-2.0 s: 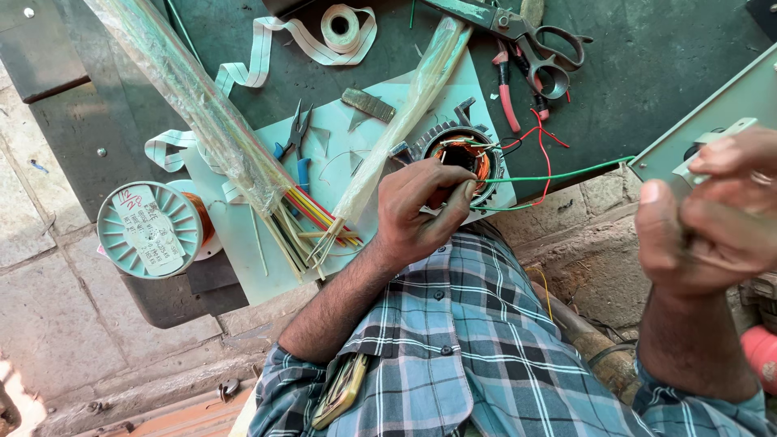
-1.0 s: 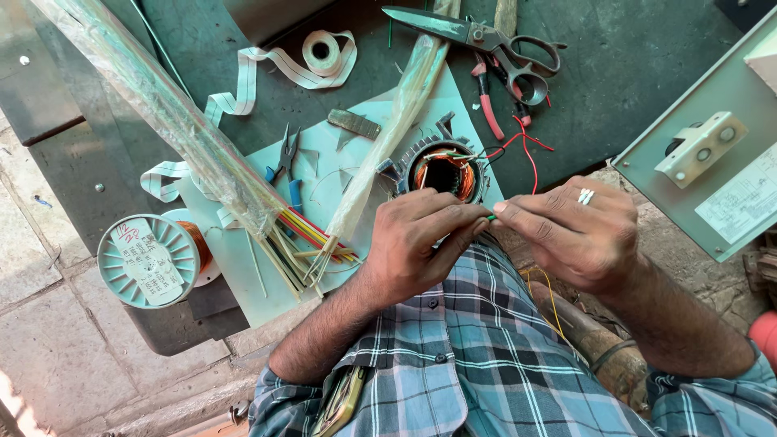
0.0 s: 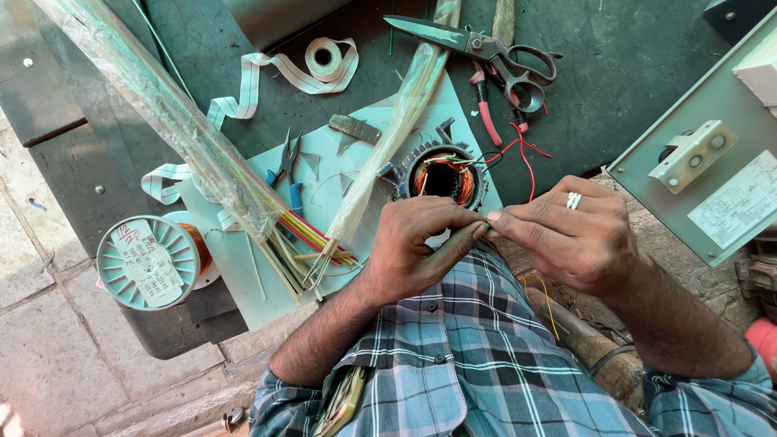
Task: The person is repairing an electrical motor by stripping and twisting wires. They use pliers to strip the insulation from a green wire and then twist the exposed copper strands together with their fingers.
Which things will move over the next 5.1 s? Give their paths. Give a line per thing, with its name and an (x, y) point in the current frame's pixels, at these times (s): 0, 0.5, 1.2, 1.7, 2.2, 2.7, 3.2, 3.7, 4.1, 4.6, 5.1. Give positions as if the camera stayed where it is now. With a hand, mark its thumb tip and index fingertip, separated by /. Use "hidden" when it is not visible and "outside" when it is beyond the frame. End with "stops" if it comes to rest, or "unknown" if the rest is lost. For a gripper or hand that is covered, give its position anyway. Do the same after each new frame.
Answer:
green lead wire: (487, 223) (481, 223) (481, 223) (479, 232) (485, 224) (483, 228) (482, 229) (484, 231) (477, 234) (497, 239) (481, 250)
left hand: (481, 232)/(480, 221) (474, 231)/(471, 221) (469, 236)/(480, 211) (449, 245)/(452, 236) (472, 235)/(473, 220) (476, 241)/(474, 229) (474, 237)/(473, 224) (472, 232)/(474, 231) (465, 231)/(470, 231) (465, 263)/(492, 241) (461, 251)/(467, 247)
right hand: (497, 235)/(493, 219) (494, 230)/(495, 217) (511, 219)/(498, 218) (507, 227)/(503, 229) (507, 222)/(500, 216) (504, 225)/(491, 225) (494, 241)/(491, 223) (501, 242)/(500, 234) (493, 242)/(493, 233) (507, 258)/(496, 258) (490, 267)/(502, 268)

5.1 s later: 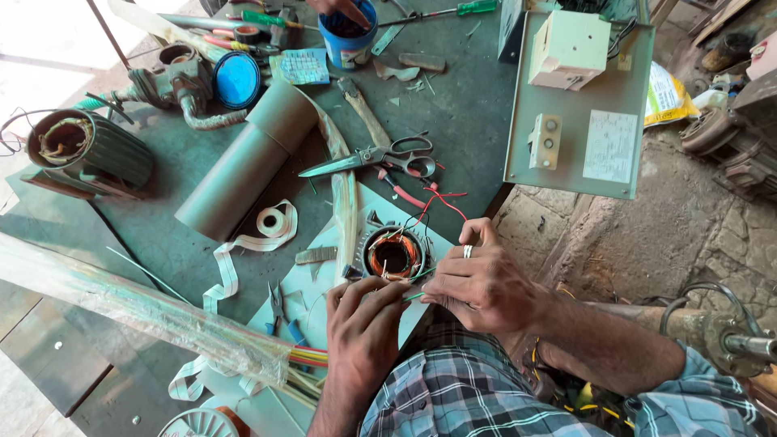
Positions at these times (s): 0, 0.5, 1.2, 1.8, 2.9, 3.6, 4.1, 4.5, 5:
green lead wire: (413, 296) (423, 287) (428, 289) (423, 289) (423, 285) (418, 283) (423, 286) stops
left hand: (404, 305)/(402, 299) (418, 293)/(418, 280) (420, 295)/(419, 288) (418, 294)/(417, 289) (419, 290)/(418, 286) (421, 289)/(420, 294) (423, 290)/(421, 294) (424, 286)/(422, 289) (415, 298)/(421, 279)
right hand: (424, 304)/(432, 299) (438, 291)/(428, 283) (446, 286)/(433, 281) (435, 294)/(424, 283) (438, 285)/(425, 276) (432, 288)/(423, 280) (444, 290)/(429, 282) (440, 285)/(427, 280) (444, 292)/(435, 280)

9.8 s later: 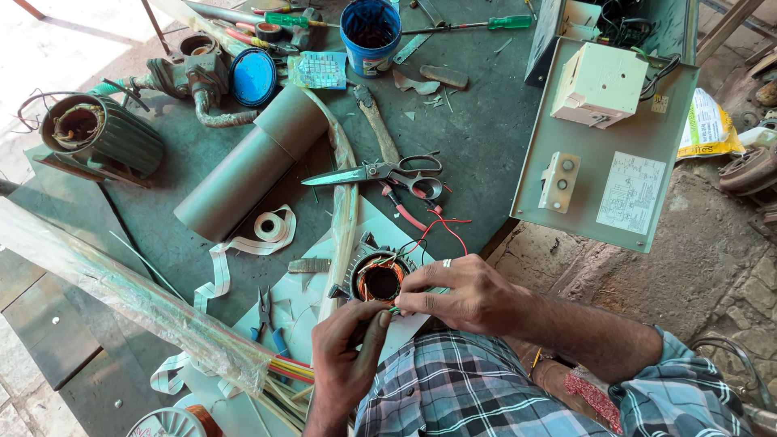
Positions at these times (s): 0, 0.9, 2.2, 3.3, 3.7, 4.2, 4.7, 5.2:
left hand: (389, 314)/(388, 307) (400, 319)/(402, 318) (394, 318)/(390, 295) (401, 320)/(403, 317) (400, 320)/(404, 314) (402, 321)/(407, 315) (394, 318)/(396, 309) (399, 318)/(398, 303)
right hand: (414, 309)/(400, 300) (417, 317)/(404, 306) (416, 303)/(414, 292) (416, 314)/(401, 308) (425, 311)/(408, 304) (414, 323)/(408, 314) (422, 310)/(414, 306) (420, 312)/(409, 302)

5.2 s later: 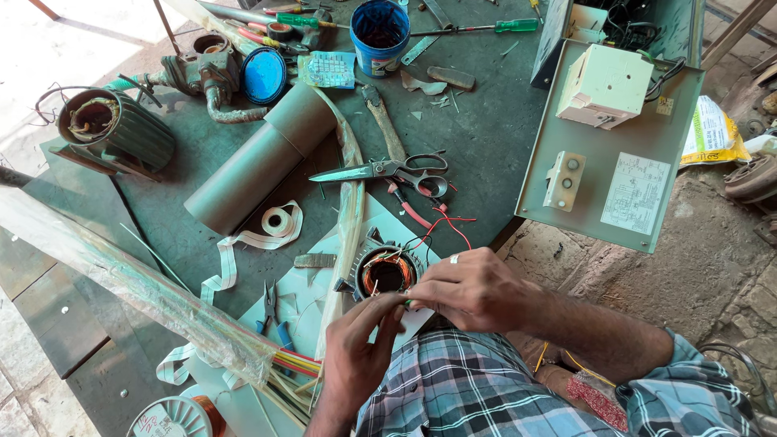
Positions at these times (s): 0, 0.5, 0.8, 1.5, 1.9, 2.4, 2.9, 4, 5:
green lead wire: (407, 303) (407, 303) (409, 303) (408, 307) (412, 311) (414, 318) (404, 321) (417, 318) (414, 306)
left hand: (400, 312)/(400, 297) (399, 310)/(399, 304) (400, 309)/(400, 304) (406, 314)/(406, 310) (407, 320)/(405, 315) (410, 323)/(409, 319) (406, 335)/(401, 314) (406, 332)/(402, 320) (415, 313)/(414, 311)
right hand: (421, 306)/(411, 295) (418, 305)/(422, 295) (420, 306)/(420, 293) (427, 311)/(406, 301) (424, 320)/(420, 305) (426, 316)/(419, 309) (419, 325)/(423, 319) (436, 315)/(424, 303) (433, 312)/(418, 303)

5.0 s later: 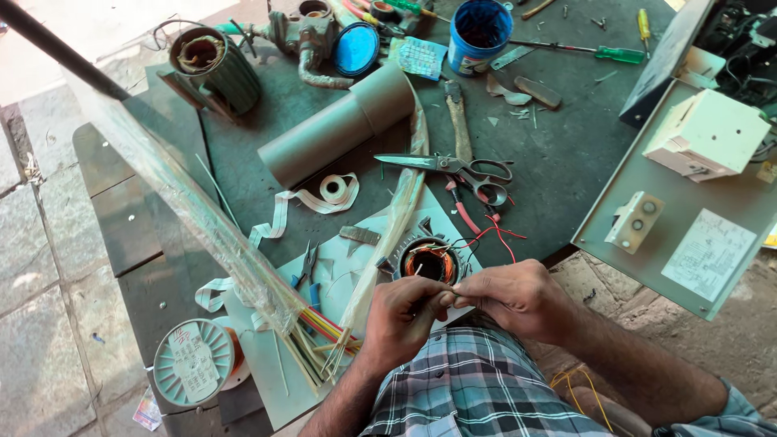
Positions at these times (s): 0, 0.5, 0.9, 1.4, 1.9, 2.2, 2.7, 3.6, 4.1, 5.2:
green lead wire: (452, 290) (452, 291) (451, 293) (453, 291) (456, 294) (461, 299) (458, 297) (450, 287) (451, 274) (448, 283)
left hand: (450, 297)/(450, 295) (451, 297)/(450, 295) (451, 299)/(452, 290) (443, 297)/(447, 287) (444, 304)/(444, 281) (442, 296)/(441, 291) (447, 297)/(445, 294) (448, 296)/(448, 294) (441, 277)/(438, 270) (445, 284)/(440, 277)
right hand: (468, 301)/(458, 287) (471, 301)/(460, 291) (466, 300)/(455, 292) (460, 296)/(468, 286) (470, 298)/(474, 288) (486, 296)/(468, 285) (481, 296)/(465, 285) (473, 297)/(457, 289) (463, 282)/(457, 259) (457, 293)/(457, 279)

